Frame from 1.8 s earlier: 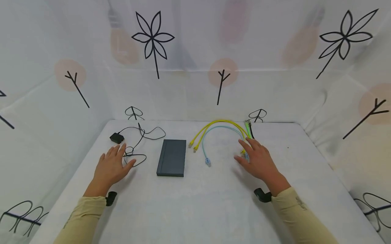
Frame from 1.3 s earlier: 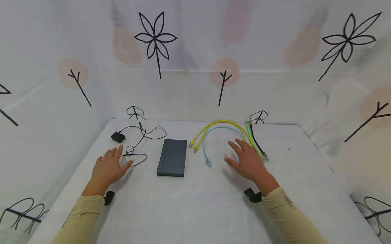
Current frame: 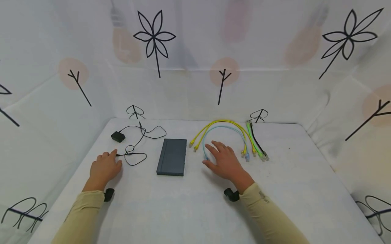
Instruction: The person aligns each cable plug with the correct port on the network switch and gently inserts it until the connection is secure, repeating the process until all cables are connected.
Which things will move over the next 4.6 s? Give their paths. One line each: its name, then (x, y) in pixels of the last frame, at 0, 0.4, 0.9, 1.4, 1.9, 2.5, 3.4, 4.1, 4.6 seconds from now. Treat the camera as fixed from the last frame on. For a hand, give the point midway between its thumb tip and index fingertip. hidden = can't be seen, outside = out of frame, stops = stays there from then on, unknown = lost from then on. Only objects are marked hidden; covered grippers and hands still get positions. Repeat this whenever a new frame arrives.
left hand: (122, 157) (122, 158) (122, 160) (121, 158) (120, 156) (123, 160) (137, 160) (141, 157) (144, 159)
right hand: (210, 154) (204, 158) (195, 162) (190, 164) (188, 165) (187, 166) unknown

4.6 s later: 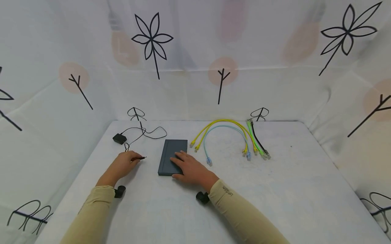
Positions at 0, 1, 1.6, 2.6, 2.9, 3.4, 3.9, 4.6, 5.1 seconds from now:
left hand: (145, 160) (153, 168) (154, 170) stops

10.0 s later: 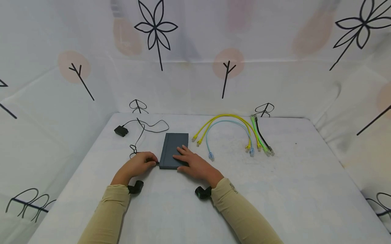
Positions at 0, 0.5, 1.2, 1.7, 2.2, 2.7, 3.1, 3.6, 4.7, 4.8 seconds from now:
left hand: (161, 163) (162, 163) (162, 164) (162, 164) (163, 159) (171, 157) (177, 156) (182, 158) unknown

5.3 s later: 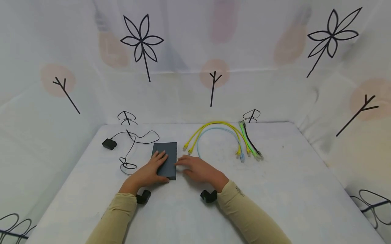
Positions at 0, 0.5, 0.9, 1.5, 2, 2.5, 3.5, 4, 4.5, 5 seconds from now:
light blue ethernet cable: (218, 127) (218, 127) (218, 127) (218, 127) (218, 127) (218, 127) (218, 127) (217, 127) (219, 128) (226, 126)
right hand: (184, 169) (196, 160) (203, 156) (216, 153) (228, 149) (238, 148) (249, 154) (249, 155) (245, 161) (243, 160)

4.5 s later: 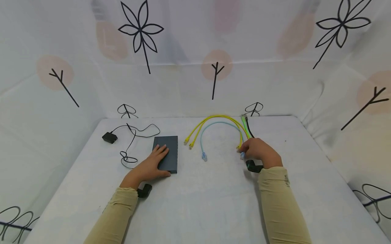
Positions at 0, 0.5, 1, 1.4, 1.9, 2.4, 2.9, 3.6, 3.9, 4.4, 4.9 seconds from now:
light blue ethernet cable: (221, 122) (228, 121) (239, 123) (246, 131) (246, 136) (245, 138) (243, 140) (241, 138) (240, 136) (239, 137) (237, 141)
right hand: (247, 156) (245, 155) (231, 152) (220, 154) (214, 157) (209, 158) (203, 163) (198, 166) (195, 167) (192, 169) (190, 170)

